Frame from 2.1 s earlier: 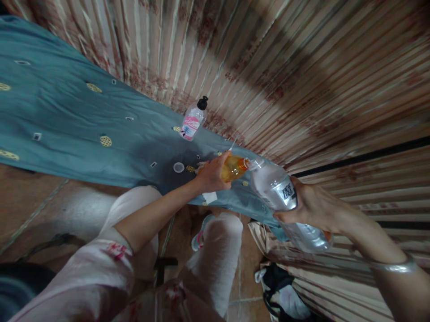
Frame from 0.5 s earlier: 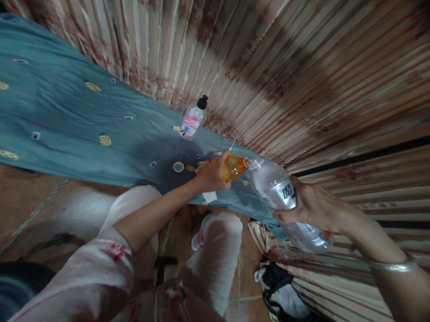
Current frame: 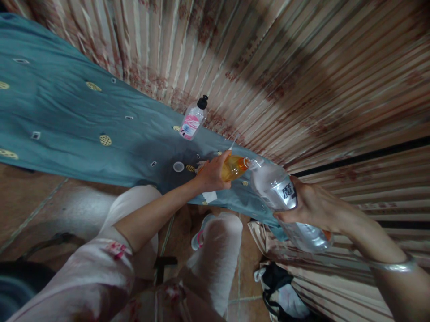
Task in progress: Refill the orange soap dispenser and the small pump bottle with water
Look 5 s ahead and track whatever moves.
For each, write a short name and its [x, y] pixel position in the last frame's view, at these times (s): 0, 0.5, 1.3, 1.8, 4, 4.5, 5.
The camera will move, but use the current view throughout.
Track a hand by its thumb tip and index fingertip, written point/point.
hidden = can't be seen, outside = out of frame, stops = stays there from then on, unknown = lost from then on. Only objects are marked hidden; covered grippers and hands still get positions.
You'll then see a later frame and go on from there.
left hand: [228, 183]/[233, 151] [228, 183]/[233, 151] [228, 183]/[233, 151] [227, 183]/[233, 150] [223, 187]/[230, 149] [217, 189]/[225, 155] [217, 190]/[225, 157]

